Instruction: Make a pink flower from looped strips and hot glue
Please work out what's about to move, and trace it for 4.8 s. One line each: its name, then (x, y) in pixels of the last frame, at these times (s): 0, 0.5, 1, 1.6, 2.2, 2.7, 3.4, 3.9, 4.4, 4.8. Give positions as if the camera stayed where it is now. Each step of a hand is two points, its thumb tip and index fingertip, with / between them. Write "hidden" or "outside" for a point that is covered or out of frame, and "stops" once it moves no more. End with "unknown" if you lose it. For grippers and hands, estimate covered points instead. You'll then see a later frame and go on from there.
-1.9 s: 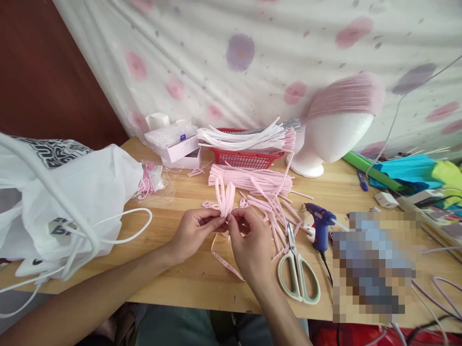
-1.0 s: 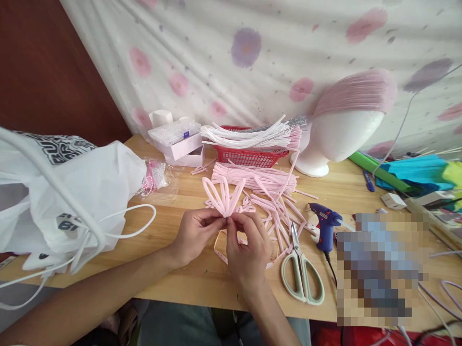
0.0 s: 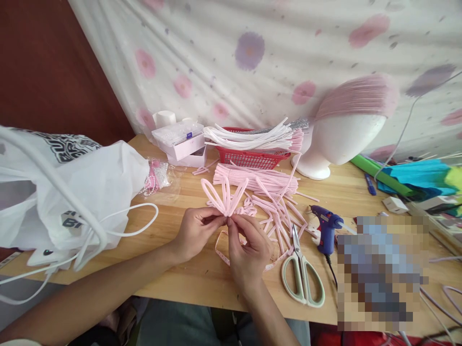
right hand: (234, 222)/(229, 219) (230, 227)/(225, 213) (248, 212)/(243, 207) (242, 183)/(243, 191) (245, 185)/(244, 188) (248, 185)/(241, 190) (224, 218)/(232, 213) (229, 219)/(230, 217) (226, 219)/(232, 212) (225, 220)/(231, 215)

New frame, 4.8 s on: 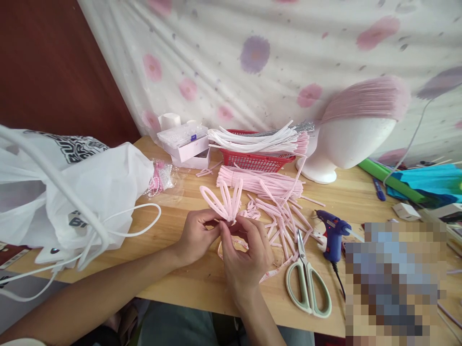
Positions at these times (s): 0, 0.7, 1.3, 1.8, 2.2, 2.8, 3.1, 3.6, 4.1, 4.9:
pink three-loop pipe cleaner flower: (225, 202) (223, 197) (213, 186) (218, 191) (225, 197) (234, 205) (238, 204) (240, 204) (239, 205) (234, 201)
left hand: (235, 224)/(234, 226) (229, 217)/(229, 220) (222, 205)/(220, 207) (228, 212)/(227, 213) (230, 217)/(229, 221) (236, 229)/(238, 227) (239, 231)/(238, 234) (236, 226)/(239, 228) (238, 227)/(241, 229) (233, 219)/(237, 219)
right hand: (229, 224)/(234, 218) (246, 231)/(240, 240) (273, 234)/(268, 237) (262, 229)/(258, 238) (240, 233)/(241, 224) (229, 208)/(241, 223) (228, 207)/(243, 221) (228, 206)/(243, 218) (228, 207)/(238, 217) (238, 204)/(236, 211)

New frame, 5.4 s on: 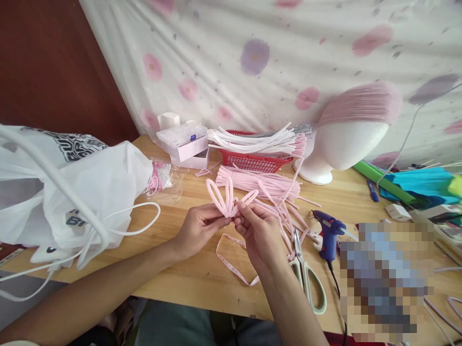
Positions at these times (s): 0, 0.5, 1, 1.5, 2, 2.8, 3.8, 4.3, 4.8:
pink three-loop pipe cleaner flower: (230, 199) (225, 201) (222, 197) (221, 195) (220, 195) (220, 197) (220, 197) (219, 196) (214, 185)
left hand: (232, 220)/(238, 215) (230, 218)/(237, 216) (228, 214)/(233, 217) (228, 215)/(232, 218) (228, 215)/(232, 220) (226, 213)/(232, 220) (227, 215)/(233, 223) (225, 214)/(226, 224) (219, 205)/(221, 214)
right hand: (239, 202)/(238, 212) (236, 202)/(235, 211) (225, 216)/(233, 215) (227, 216)/(224, 218) (229, 216)/(225, 216) (229, 217)/(224, 219) (228, 217)/(224, 220) (227, 217)/(225, 220) (278, 217)/(278, 217)

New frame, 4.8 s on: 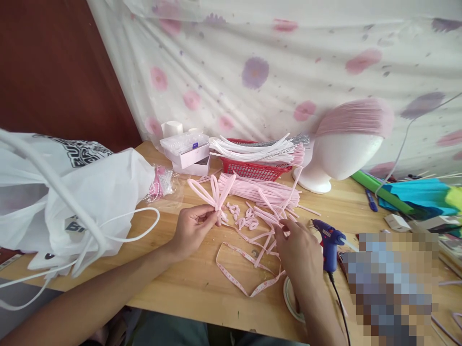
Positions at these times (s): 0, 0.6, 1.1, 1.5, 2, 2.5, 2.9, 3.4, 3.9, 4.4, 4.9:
single pink pipe cleaner loop: hidden hidden hidden (278, 221) (278, 201) (254, 201) (245, 200) (237, 199) (237, 196) (246, 270) (248, 282)
left hand: (220, 213)/(221, 222) (217, 207)/(221, 210) (217, 208)/(219, 212) (219, 212)/(221, 218) (220, 212)/(224, 216) (219, 211)/(222, 218) (220, 211)/(222, 218) (219, 213)/(222, 223) (221, 216)/(225, 223) (220, 214)/(222, 219) (219, 212)/(224, 213)
right hand: (278, 226)/(277, 225) (253, 252)/(247, 261) (292, 267)/(291, 272) (280, 228)/(279, 236) (281, 216)/(282, 218) (240, 214)/(237, 216) (228, 214)/(228, 216) (223, 216)/(224, 217) (225, 215)/(225, 216) (255, 242)/(255, 248) (252, 243)/(252, 232)

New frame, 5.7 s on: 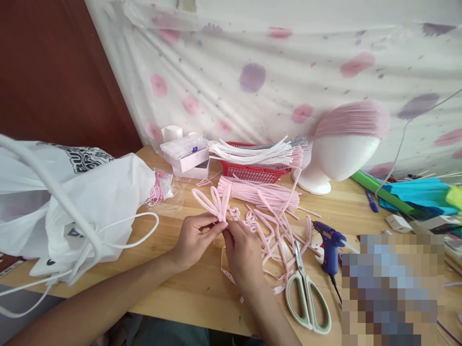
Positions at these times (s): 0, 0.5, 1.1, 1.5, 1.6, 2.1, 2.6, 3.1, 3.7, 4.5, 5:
pink three-loop pipe cleaner flower: (216, 203) (217, 203) (219, 204) (221, 204) (220, 204) (219, 206) (228, 206) (226, 205) (219, 206) (228, 205) (234, 206)
left hand: (226, 224)/(232, 222) (225, 224)/(229, 226) (229, 224)/(229, 230) (229, 227)/(228, 233) (229, 226)/(228, 233) (229, 225)/(230, 229) (230, 228)/(230, 238) (229, 224)/(229, 235) (228, 224)/(226, 235) (229, 225)/(236, 231) (223, 209)/(225, 220)
right hand: (227, 226)/(219, 230) (226, 228)/(218, 236) (227, 228)/(220, 238) (230, 228)/(223, 238) (230, 228)/(223, 240) (236, 226)/(233, 219) (236, 205)/(238, 216) (235, 207)/(237, 213) (235, 208)/(233, 211) (228, 225)/(225, 224) (237, 223)/(232, 226)

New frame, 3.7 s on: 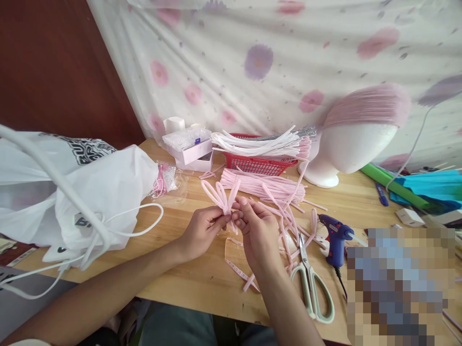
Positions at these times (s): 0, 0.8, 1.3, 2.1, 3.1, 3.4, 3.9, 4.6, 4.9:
pink three-loop pipe cleaner flower: (223, 198) (232, 197) (238, 198) (231, 200) stops
left hand: (232, 216)/(230, 227) (233, 217)/(240, 223) (227, 201)/(229, 212) (233, 211)/(230, 210) (235, 214)/(231, 210) (237, 215)/(230, 210) (240, 221)/(235, 215) (238, 221)/(235, 217) (238, 217)/(234, 217)
right hand: (239, 200)/(237, 204) (232, 217)/(229, 216) (241, 216)/(236, 218) (238, 217)/(232, 216) (239, 218)/(231, 214) (238, 218)/(231, 214) (240, 218)/(231, 217) (240, 218)/(233, 220) (237, 217)/(236, 221)

